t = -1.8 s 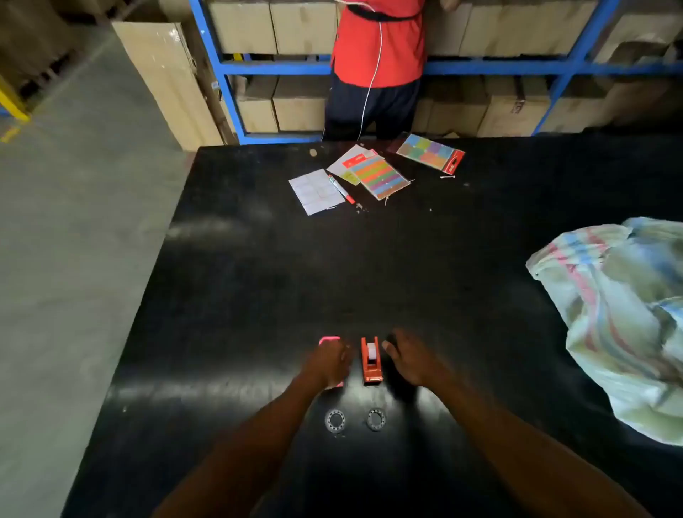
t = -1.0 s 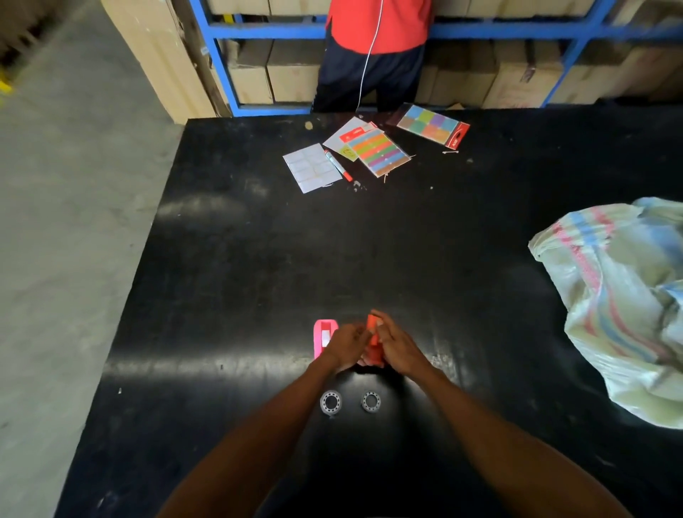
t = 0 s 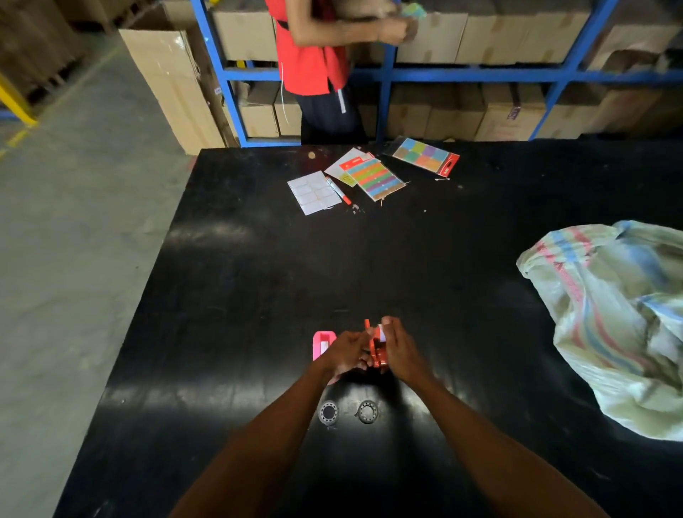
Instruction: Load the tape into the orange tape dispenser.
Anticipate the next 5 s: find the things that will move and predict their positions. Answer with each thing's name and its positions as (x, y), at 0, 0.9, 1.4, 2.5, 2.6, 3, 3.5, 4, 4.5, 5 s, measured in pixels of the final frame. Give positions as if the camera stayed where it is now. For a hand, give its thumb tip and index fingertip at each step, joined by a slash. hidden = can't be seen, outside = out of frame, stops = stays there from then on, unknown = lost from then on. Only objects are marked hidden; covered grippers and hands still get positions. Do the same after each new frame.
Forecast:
orange tape dispenser body: (381, 346) (393, 347) (399, 350) (417, 363) (415, 365) (411, 388) (402, 397) (400, 387) (403, 380) (401, 373)
orange dispenser side cover: (370, 343) (367, 351) (365, 356) (365, 356) (365, 356) (365, 356) (365, 356) (365, 356) (365, 356) hidden
small white tape roll: (382, 333) (390, 336) (395, 338) (394, 377) stops
small clear tape roll: (367, 411) (367, 411) (367, 411) (367, 411) (367, 411) (369, 413) (378, 389) (385, 370) (387, 369) (386, 359)
left hand: (374, 329)/(377, 352) (373, 348)/(350, 322) (389, 341)/(394, 334) (380, 381)/(382, 371) (372, 379)/(378, 380) (371, 424)/(365, 403) (384, 406)/(375, 383) (395, 389)/(386, 370) (390, 376)/(392, 370) (393, 372)/(388, 359)
right hand: (386, 321)/(380, 328) (393, 325)/(383, 326) (401, 326)/(391, 330) (418, 337)/(411, 344) (417, 340)/(410, 347) (411, 362)/(404, 368) (398, 372)/(394, 379) (398, 359)/(389, 366) (399, 355)/(390, 360) (397, 348)/(388, 355)

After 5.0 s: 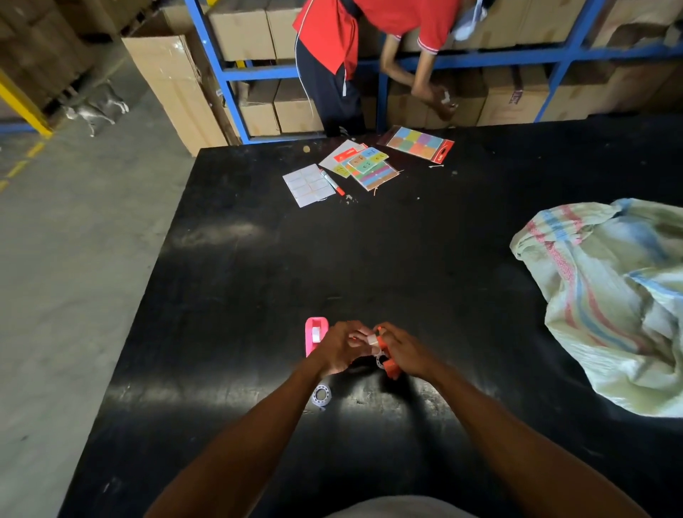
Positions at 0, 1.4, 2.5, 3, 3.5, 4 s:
orange tape dispenser body: (387, 355) (392, 329) (377, 335) (373, 333) (373, 319) (371, 309)
orange dispenser side cover: hidden (372, 324) (361, 336) (359, 337) (364, 318) (360, 308)
small clear tape roll: (372, 341) (388, 318) (370, 320) (367, 318) (370, 304) (368, 294)
left hand: (378, 352)/(374, 340) (382, 322)/(378, 315) (364, 323)/(369, 316) (363, 328)/(371, 319) (370, 311)/(375, 301) (363, 297)/(372, 292)
right hand: (382, 330)/(375, 337) (396, 308)/(387, 309) (378, 308)/(364, 312) (375, 306)/(362, 312) (378, 291)/(363, 293) (377, 283)/(362, 285)

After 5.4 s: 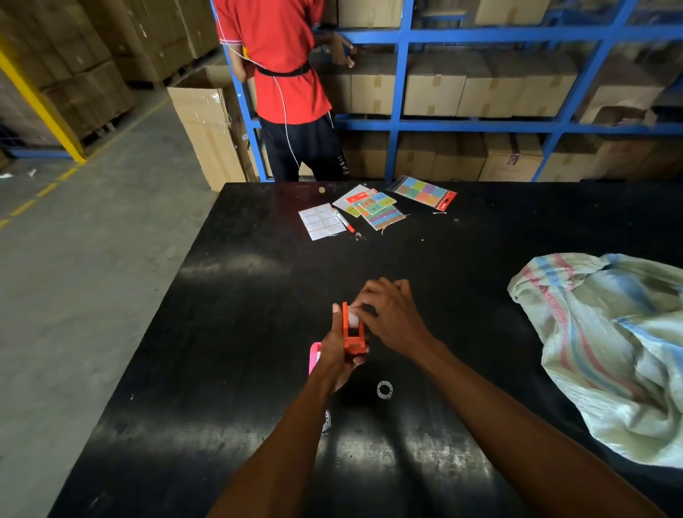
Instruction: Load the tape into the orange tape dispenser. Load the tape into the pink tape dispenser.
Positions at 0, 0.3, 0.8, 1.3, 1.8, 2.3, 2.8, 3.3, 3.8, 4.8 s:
orange tape dispenser body: (355, 331) (345, 325) (357, 325) (364, 343) (368, 364) (368, 369) (368, 363) (356, 361) stops
orange dispenser side cover: (347, 330) (335, 324) (349, 325) (356, 342) (361, 364) (361, 367) (361, 362) hidden hidden hidden
small clear tape roll: (353, 318) (342, 314) (355, 314) (364, 329) (365, 351) (368, 358) (366, 351) hidden hidden hidden
left hand: (341, 305)/(369, 328) (329, 306)/(352, 322) (344, 308)/(368, 327) (352, 316)/(376, 339) (357, 342)/(374, 359) (361, 358)/(361, 358) (355, 349)/(358, 349) (299, 351)/(306, 342) (299, 396)/(304, 346) (306, 383)/(310, 339)
right hand: (354, 308)/(355, 306) (349, 320)/(350, 320) (357, 351)/(356, 350) (377, 333)/(372, 328) (372, 351)/(367, 348) (372, 355)/(368, 357) (375, 350)/(368, 353) (353, 348)/(350, 354) (317, 362)/(321, 349) (316, 364)/(321, 356)

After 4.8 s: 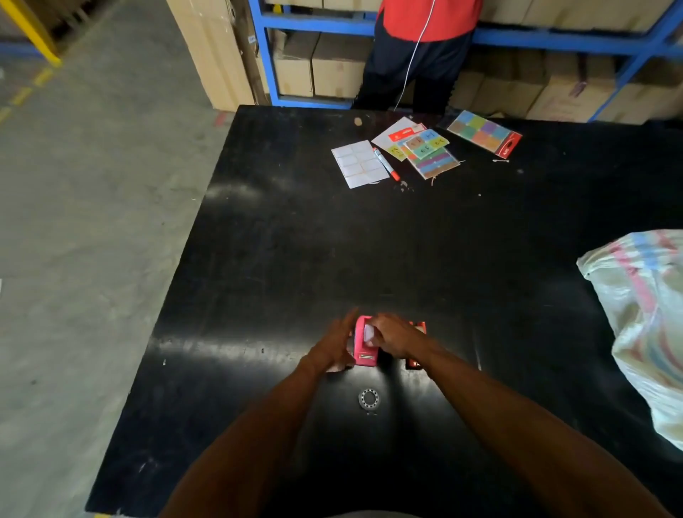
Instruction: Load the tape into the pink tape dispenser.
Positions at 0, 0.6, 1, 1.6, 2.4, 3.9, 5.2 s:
small clear tape roll: (368, 398) (368, 398) (368, 398) (368, 398) (363, 391) (373, 357) (372, 336)
small white tape roll: (369, 334) (369, 334) (380, 351) (390, 407) stops
small white tape spindle: hidden (359, 334) (358, 338) (354, 358) (350, 368) (364, 364) hidden
left hand: (354, 361)/(356, 312) (358, 341)/(362, 338) (353, 345)/(354, 339) (354, 362)/(356, 355) (349, 372)/(351, 366) (368, 369)/(369, 363) (348, 344)/(353, 340)
right hand: (367, 343)/(369, 332) (368, 344)/(369, 335) (381, 369)/(382, 356) (381, 429)/(391, 392) (367, 394)/(377, 394) (375, 365)/(365, 356) (372, 346)/(369, 328)

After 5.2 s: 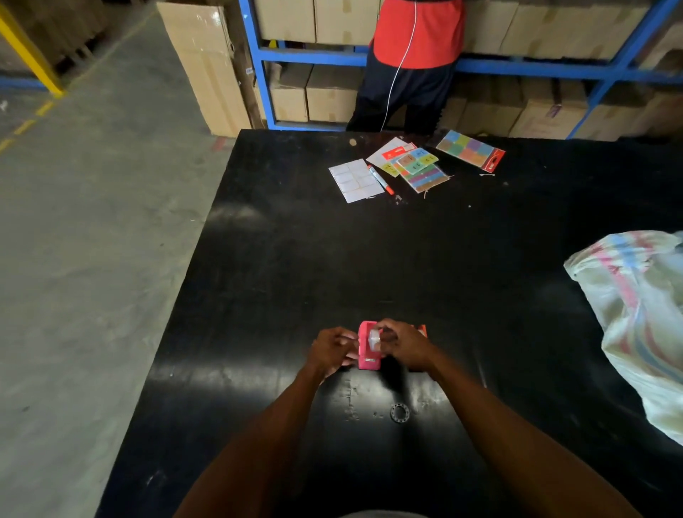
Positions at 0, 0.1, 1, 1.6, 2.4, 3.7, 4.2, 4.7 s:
left hand: (352, 348)/(357, 344) (350, 345)/(355, 337) (368, 350)/(370, 325) (369, 348)/(368, 323) (370, 348)/(369, 322) (371, 349)/(367, 323) (360, 359)/(362, 320) (370, 371)/(366, 372)
right hand: (375, 348)/(372, 331) (373, 343)/(371, 326) (376, 342)/(374, 334) (375, 341)/(372, 330) (378, 336)/(378, 341) (381, 375)/(381, 378) (380, 388)/(379, 369) (419, 400)/(422, 401)

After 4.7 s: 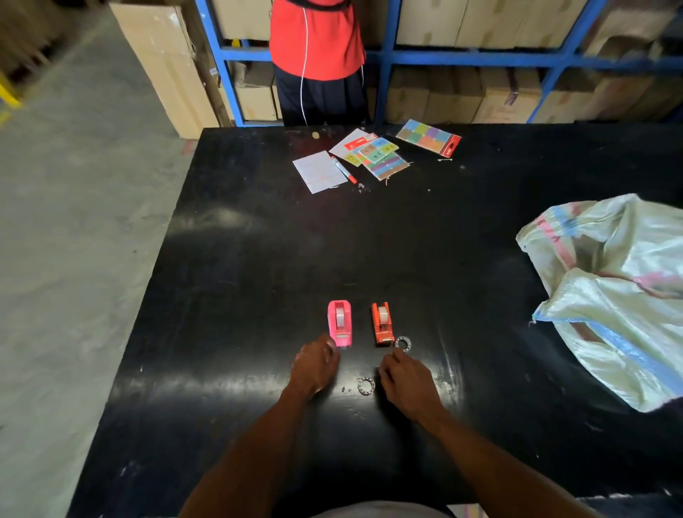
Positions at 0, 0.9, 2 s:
small white tape roll: (402, 344) (406, 360) (310, 327)
small white tape roll: (366, 386) (365, 386) (285, 328)
left hand: (335, 347)/(332, 349) (371, 395)/(368, 376) (290, 332)/(289, 322)
right hand: (382, 370)/(386, 372) (407, 365)/(406, 354) (321, 335)/(319, 330)

